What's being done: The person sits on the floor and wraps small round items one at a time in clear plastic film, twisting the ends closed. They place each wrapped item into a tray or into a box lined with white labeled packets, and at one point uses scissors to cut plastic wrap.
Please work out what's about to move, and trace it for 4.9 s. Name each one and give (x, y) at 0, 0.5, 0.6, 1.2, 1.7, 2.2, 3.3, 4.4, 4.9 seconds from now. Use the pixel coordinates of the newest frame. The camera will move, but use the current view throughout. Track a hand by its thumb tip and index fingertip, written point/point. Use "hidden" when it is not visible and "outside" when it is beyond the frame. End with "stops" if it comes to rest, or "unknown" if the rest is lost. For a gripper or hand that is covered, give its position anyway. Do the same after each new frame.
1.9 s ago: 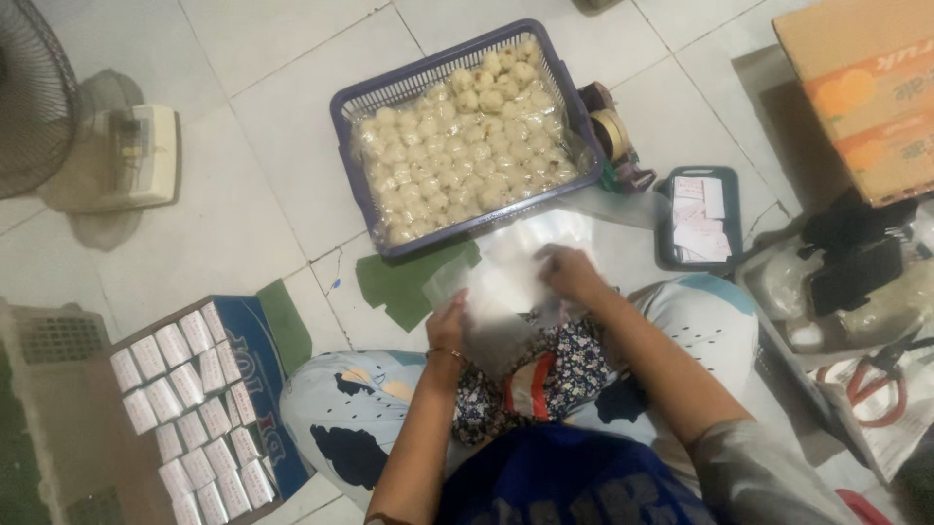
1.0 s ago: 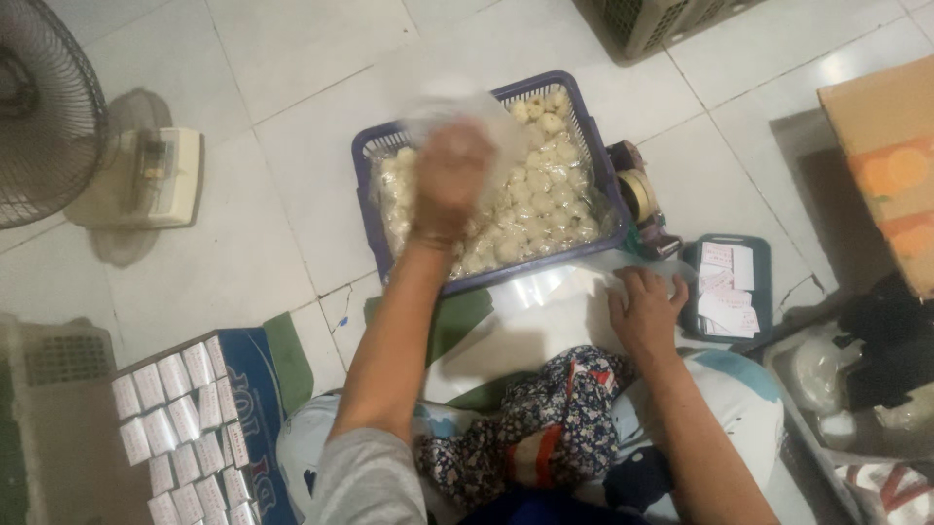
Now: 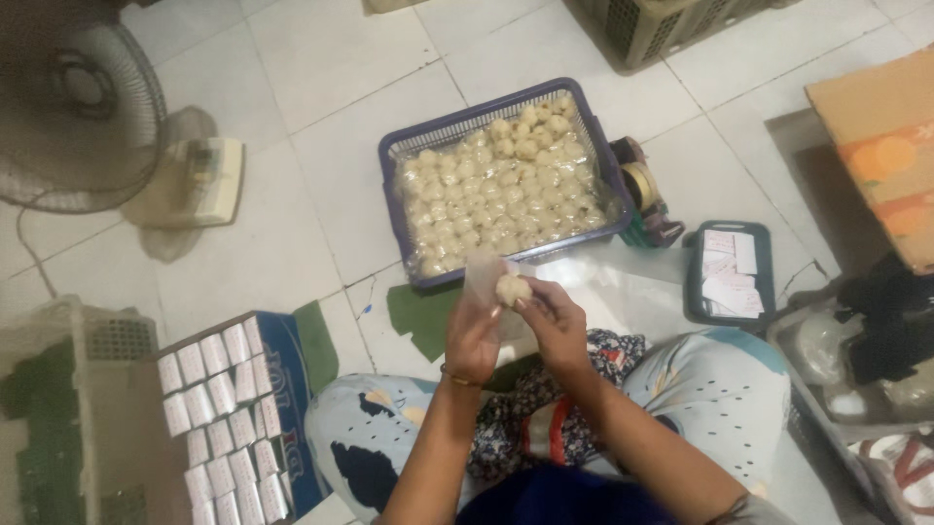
translucent plastic wrapping sheet: (489, 286) (465, 296) (469, 303) (478, 306) (494, 318) (546, 321) (485, 349) hidden hidden
small pale round food ball: (512, 290) (457, 317) (458, 319) (472, 332) (524, 325) (560, 320) (501, 334) hidden hidden
green banana leaf piece: (425, 315) (425, 315) (425, 315) (425, 315) (425, 315) (448, 309) (453, 381) (483, 342) (528, 314)
left hand: (492, 305)/(495, 268) (453, 314)/(468, 286) (465, 314)/(471, 290) (482, 343)/(476, 294) (504, 321)/(502, 305) (453, 343)/(426, 320) (432, 333)/(486, 307) (499, 336)/(466, 291) (510, 310)/(505, 297)
right hand: (519, 303)/(518, 278) (492, 352)/(472, 325) (483, 337)/(473, 323) (480, 361)/(486, 309) (514, 333)/(508, 306) (560, 323)/(554, 309) (500, 340)/(502, 326) (513, 342)/(512, 310) (539, 323)/(539, 297)

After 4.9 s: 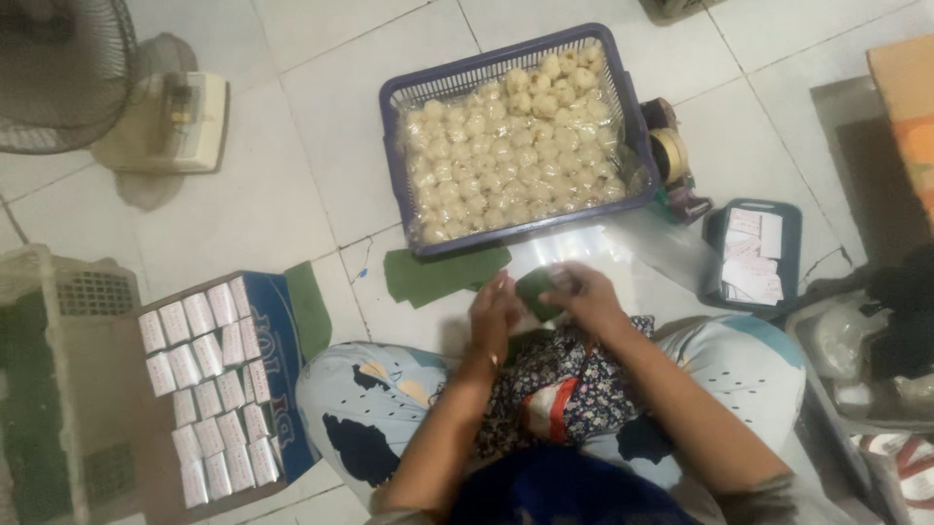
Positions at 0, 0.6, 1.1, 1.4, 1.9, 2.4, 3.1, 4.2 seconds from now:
green banana leaf piece: (537, 293) (585, 252) (589, 255) (504, 291) (506, 303) (485, 310) (501, 312) (495, 322)
clear glossy plastic film sheet: (572, 251) (548, 254) (498, 268) (479, 303) (509, 295) (482, 309) (495, 309) (493, 315)
small white printed paper label: hidden hidden hidden hidden hidden hidden (731, 267) (681, 258)
left hand: (513, 280)/(508, 266) (538, 250)/(521, 235) (478, 253)/(464, 265) (462, 264)/(478, 272) (505, 282)/(498, 250) (489, 298)/(478, 276) (494, 296)/(492, 276) (500, 295)/(488, 275)
right hand: (544, 297)/(544, 269) (568, 256)/(573, 233) (579, 250)/(592, 227) (520, 282)/(526, 265) (529, 278)/(524, 270) (687, 243)/(685, 236) (717, 272)/(720, 258) (686, 256)/(673, 252)

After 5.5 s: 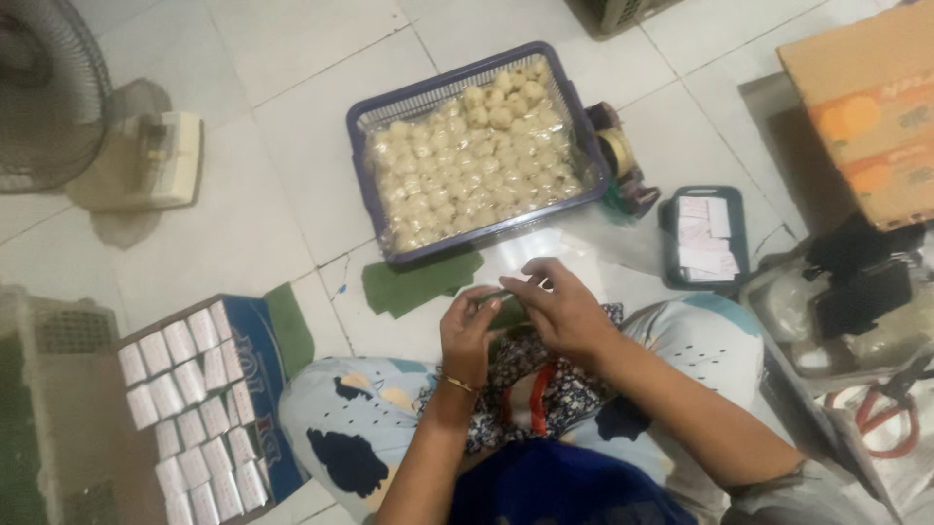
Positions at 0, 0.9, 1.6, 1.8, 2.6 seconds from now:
green banana leaf piece: (506, 308) (521, 288) (514, 285) (512, 301) (256, 414)
clear glossy plastic film sheet: (506, 308) (522, 287) (516, 283) (513, 299) (256, 414)
small white printed paper label: (499, 296) hidden hidden hidden (260, 410)
small piece of clear tape: hidden (647, 200) (523, 294) hidden hidden
left hand: (495, 302)/(494, 288) (516, 304)/(510, 294) (512, 305)/(508, 302) (508, 318)/(502, 311) (277, 393)/(261, 404)
right hand: (524, 306)/(507, 276) (650, 203)/(653, 201) (530, 291)/(541, 293) (529, 314)/(520, 292) (477, 304)/(471, 256)

